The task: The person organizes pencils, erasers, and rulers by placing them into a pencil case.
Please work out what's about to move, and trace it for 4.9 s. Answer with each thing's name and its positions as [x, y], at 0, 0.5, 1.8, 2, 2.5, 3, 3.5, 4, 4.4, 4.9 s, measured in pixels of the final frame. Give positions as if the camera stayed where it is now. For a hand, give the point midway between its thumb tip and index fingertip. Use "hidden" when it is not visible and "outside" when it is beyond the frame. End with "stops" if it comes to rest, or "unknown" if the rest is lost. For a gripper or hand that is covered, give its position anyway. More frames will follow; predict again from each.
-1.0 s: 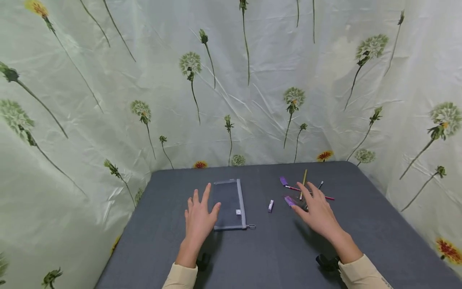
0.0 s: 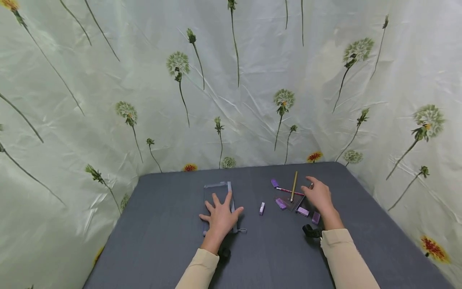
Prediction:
gray mesh pencil case: [220, 201] [221, 202] [231, 197] [230, 197] [230, 199] [231, 200] [233, 201] [231, 198] [228, 198] [224, 199]
black pencil: [301, 201] [301, 201] [316, 196] [317, 196] [315, 194] [312, 194] [306, 193] [292, 189] [270, 186] [246, 185]
left hand: [234, 201] [238, 206] [228, 195] [227, 193] [224, 193] [224, 193] [225, 192] [224, 189] [222, 188] [220, 186]
right hand: [304, 183] [303, 188] [310, 189] [310, 188] [306, 186] [301, 182] [290, 179] [281, 179] [265, 178] [243, 177]

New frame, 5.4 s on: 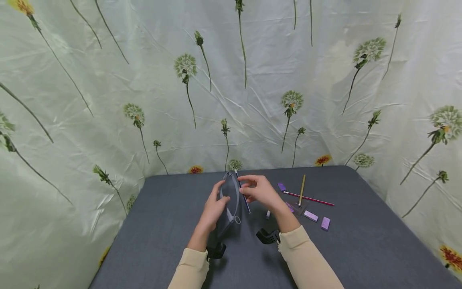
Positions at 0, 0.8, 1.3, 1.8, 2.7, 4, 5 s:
black pencil: [243, 192] [237, 196] [234, 197] hidden hidden hidden hidden
right hand: [237, 185] [230, 189] [228, 192] [228, 191] [253, 187] [298, 189] [301, 193]

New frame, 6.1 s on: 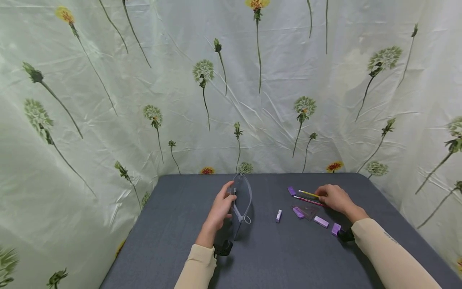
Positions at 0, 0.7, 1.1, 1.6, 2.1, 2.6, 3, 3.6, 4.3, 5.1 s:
yellow pencil: [312, 194] [309, 194] [293, 196] [281, 196] [266, 194] [256, 193] [249, 193] [243, 194] [240, 196] [234, 197]
right hand: [316, 199] [303, 190] [288, 190] [274, 187] [260, 184] [250, 185] [242, 186] [237, 189] [234, 193] [239, 189]

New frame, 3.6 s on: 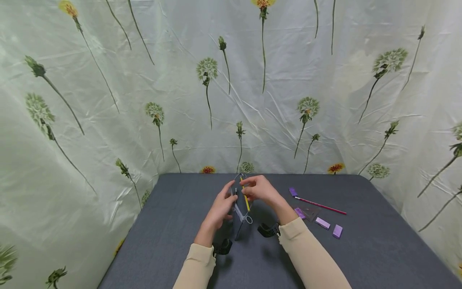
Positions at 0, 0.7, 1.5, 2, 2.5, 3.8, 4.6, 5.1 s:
yellow pencil: [245, 194] [242, 196] [236, 197] stops
red pencil: [320, 206] [320, 206] [320, 206] [320, 206] [320, 206] [320, 206] [327, 206] [331, 201]
right hand: [239, 189] [236, 193] [241, 189] [255, 185] [278, 189] [322, 201] [327, 206] [328, 204]

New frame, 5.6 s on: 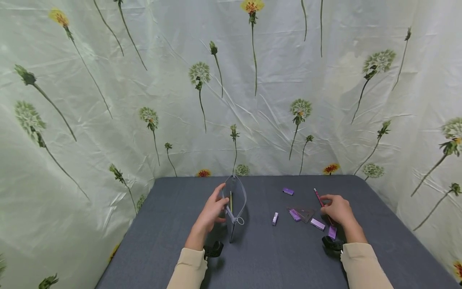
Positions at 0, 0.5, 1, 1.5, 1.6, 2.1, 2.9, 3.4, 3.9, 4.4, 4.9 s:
red pencil: [323, 206] [319, 198] [315, 194] [304, 192] [302, 192] [293, 191] [283, 185] [259, 190] [245, 194] [241, 198] [238, 201]
right hand: [322, 206] [319, 199] [314, 193] [304, 192] [302, 192] [290, 194] [272, 194] [251, 195] [241, 199] [236, 201] [233, 203]

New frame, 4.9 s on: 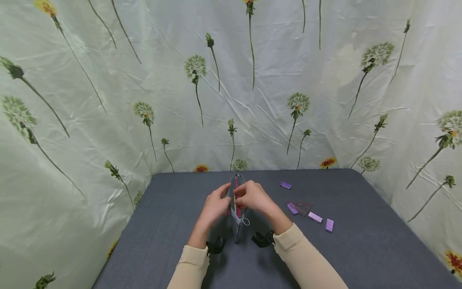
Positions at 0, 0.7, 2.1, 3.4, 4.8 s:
right hand: [232, 199] [234, 196] [283, 178] [284, 187] [274, 184]

